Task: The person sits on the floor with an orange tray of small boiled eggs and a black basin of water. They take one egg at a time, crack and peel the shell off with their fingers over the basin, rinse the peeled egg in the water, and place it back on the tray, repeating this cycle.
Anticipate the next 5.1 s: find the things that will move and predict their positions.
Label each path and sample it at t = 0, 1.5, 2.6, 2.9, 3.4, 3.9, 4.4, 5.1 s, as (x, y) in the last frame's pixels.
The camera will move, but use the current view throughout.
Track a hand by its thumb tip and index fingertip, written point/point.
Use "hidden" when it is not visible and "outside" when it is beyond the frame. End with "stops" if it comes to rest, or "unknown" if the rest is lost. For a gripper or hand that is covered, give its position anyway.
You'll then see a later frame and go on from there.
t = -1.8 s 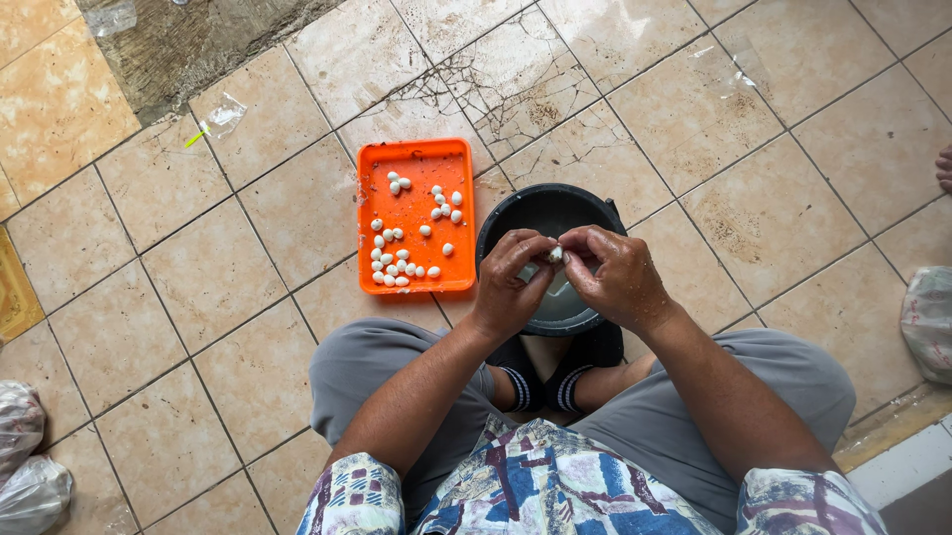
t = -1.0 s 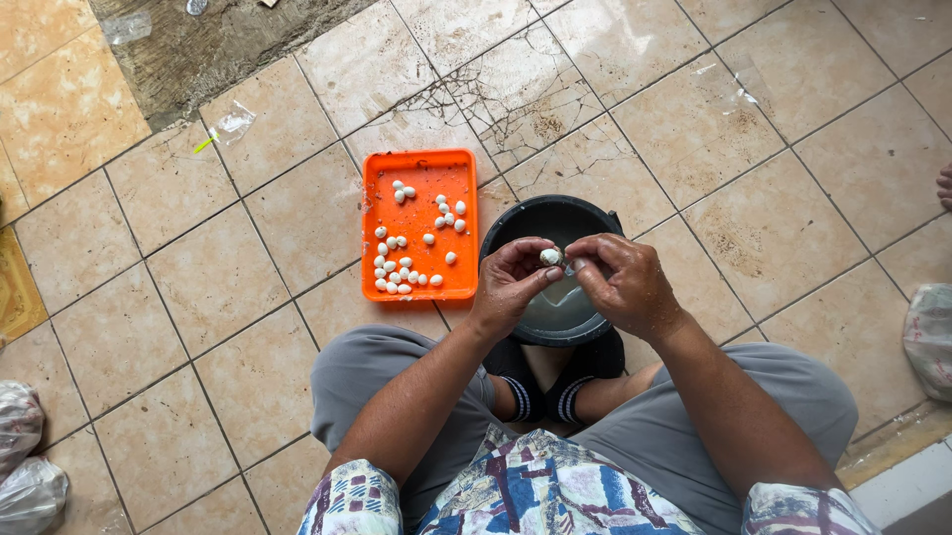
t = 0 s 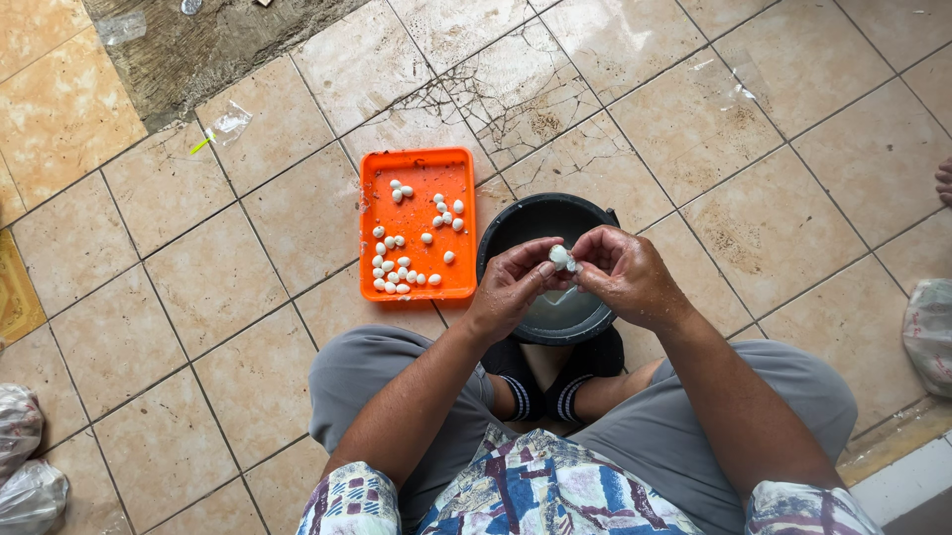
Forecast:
left hand: (550, 268)/(562, 243) (566, 275)/(562, 253) (563, 268)/(565, 250) (540, 253)/(553, 239) (530, 245)/(542, 225) (540, 255)/(553, 238) (540, 252)/(553, 233) (563, 270)/(564, 247)
right hand: (574, 267)/(571, 259) (577, 257)/(568, 252) (582, 262)/(580, 253) (580, 257)/(583, 243) (586, 254)/(575, 246) (568, 258)/(567, 248) (587, 241)/(584, 231) (571, 256)/(576, 247)

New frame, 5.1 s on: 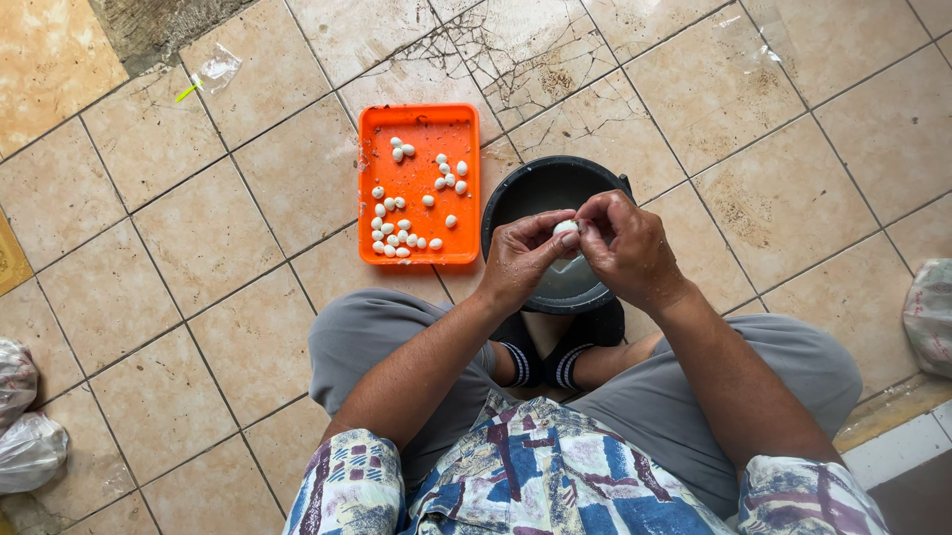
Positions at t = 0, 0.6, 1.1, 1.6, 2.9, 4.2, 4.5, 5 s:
small speckled quail egg: (565, 229) (551, 221) (557, 218) (560, 221) (464, 239) stops
left hand: (571, 237)/(572, 214) (548, 215)/(565, 203) (545, 215)/(554, 211) (548, 219)/(565, 209) (561, 204)/(563, 184) (558, 251)/(567, 238) (549, 234)/(552, 214) (575, 230)/(579, 213)
right hand: (580, 222)/(586, 214) (601, 212)/(594, 204) (560, 231)/(561, 216) (580, 218)/(578, 210) (542, 242)/(534, 232) (575, 239)/(575, 226) (531, 266)/(532, 263) (518, 256)/(518, 232)

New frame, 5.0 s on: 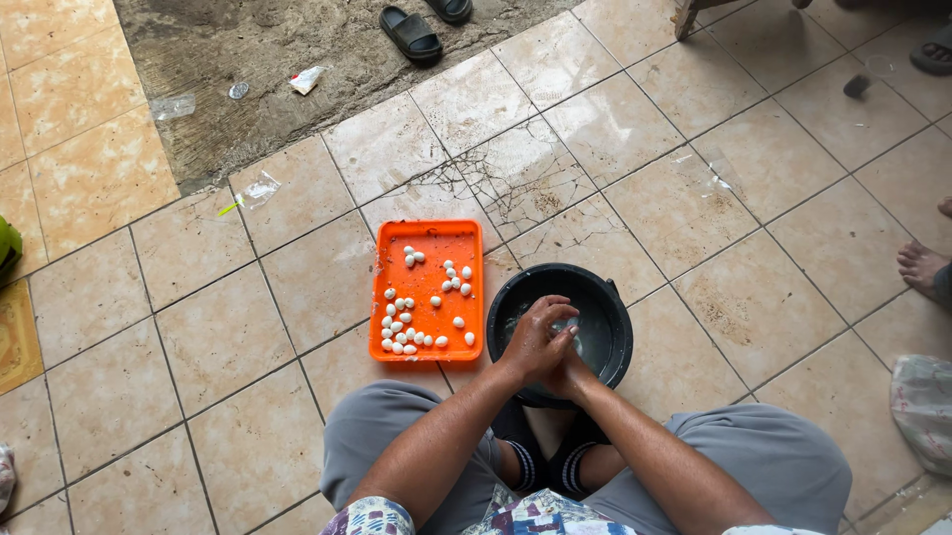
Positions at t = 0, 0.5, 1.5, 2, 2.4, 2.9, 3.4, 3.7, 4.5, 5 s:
small quail egg: hidden hidden hidden hidden hidden (573, 298) (565, 313) (569, 320) (565, 319) (570, 325)
left hand: (572, 329)/(575, 314) (575, 344)/(583, 323) (586, 363)/(596, 344) (578, 348)/(586, 327) (578, 348)/(586, 327) (556, 311)/(558, 290) (568, 329)/(565, 305) (570, 336)/(569, 312) (556, 326)/(571, 310) (570, 341)/(570, 317)
right hand: (520, 354)/(520, 331) (524, 363)/(529, 327) (503, 380)/(503, 341) (500, 374)/(498, 351) (505, 377)/(502, 350) (582, 300)/(575, 291) (577, 322)/(578, 311) (579, 322)/(580, 306) (601, 308)/(589, 304) (582, 325)/(579, 316)

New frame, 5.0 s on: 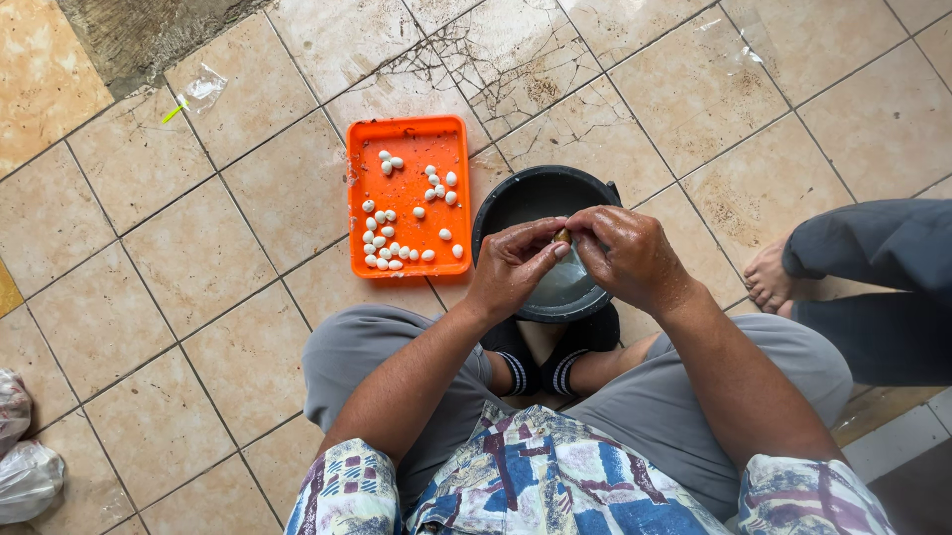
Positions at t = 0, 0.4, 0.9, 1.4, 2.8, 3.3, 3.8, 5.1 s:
small quail egg: (564, 235) (569, 237) (565, 238) (552, 222) (564, 239) (563, 223) (553, 215) (559, 233)
left hand: (563, 252)/(565, 225) (562, 249)/(571, 224) (554, 243)/(568, 226) (548, 232)/(554, 209) (564, 257)/(561, 232) (555, 229)/(562, 211) (552, 226)/(564, 204) (551, 237)/(558, 221)

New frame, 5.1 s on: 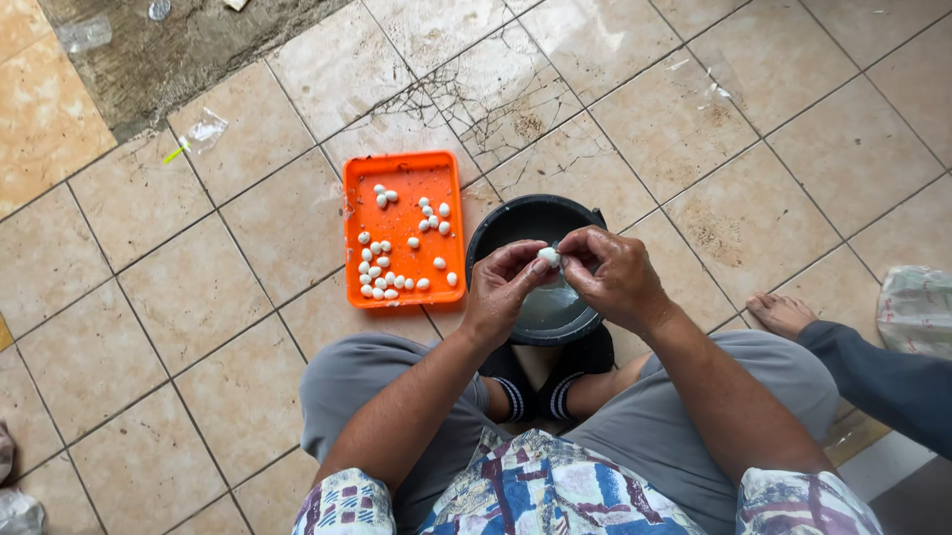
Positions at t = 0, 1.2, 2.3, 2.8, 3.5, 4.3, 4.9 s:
left hand: (542, 262)/(548, 246) (541, 262)/(557, 247) (549, 269)/(555, 254) (545, 259)/(550, 237) (550, 273)/(550, 241) (550, 271)/(550, 240) (551, 280)/(554, 249)

